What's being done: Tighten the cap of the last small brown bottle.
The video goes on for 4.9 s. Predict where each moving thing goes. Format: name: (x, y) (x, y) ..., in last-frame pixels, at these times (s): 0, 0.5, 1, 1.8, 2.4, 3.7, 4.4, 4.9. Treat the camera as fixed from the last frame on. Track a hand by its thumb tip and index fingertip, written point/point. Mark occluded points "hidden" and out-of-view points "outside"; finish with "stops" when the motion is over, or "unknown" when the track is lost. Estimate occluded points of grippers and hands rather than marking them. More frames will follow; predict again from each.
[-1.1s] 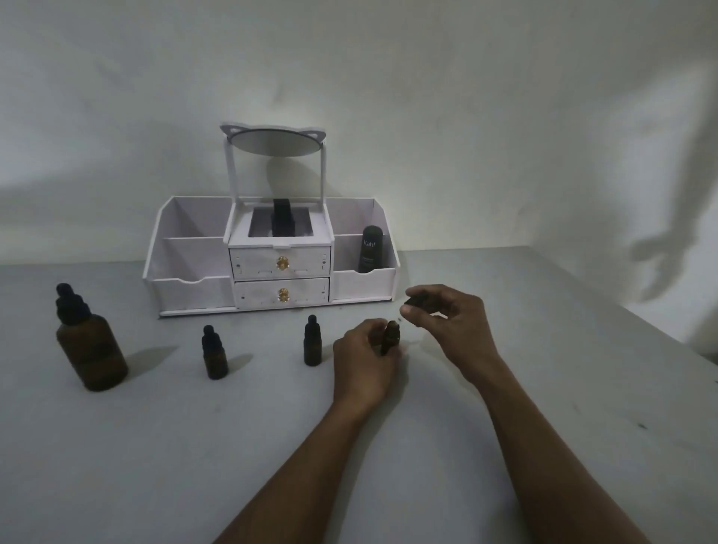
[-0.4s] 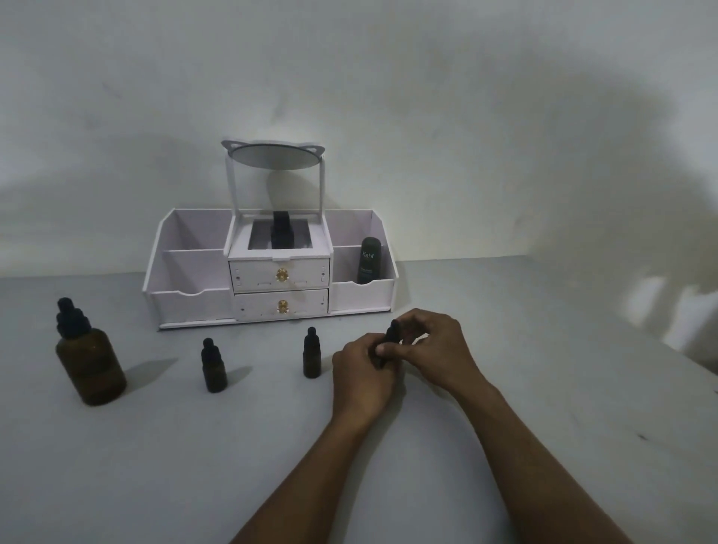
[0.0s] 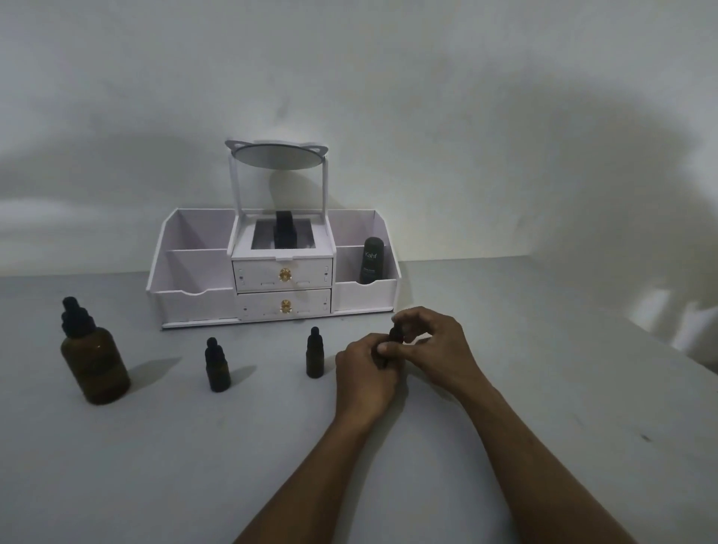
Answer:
left hand: (399, 347)/(400, 334) (401, 348)/(399, 333) (400, 350)/(398, 334) (402, 349)/(398, 337) (397, 359)/(368, 325) (94, 378)/(84, 340) stops
right hand: (381, 347)/(392, 321) (394, 344)/(391, 317) (390, 338)/(390, 319) (392, 336)/(391, 322) (392, 333)/(401, 304) (38, 332)/(66, 296) (59, 329)/(65, 303) (48, 329)/(66, 299)

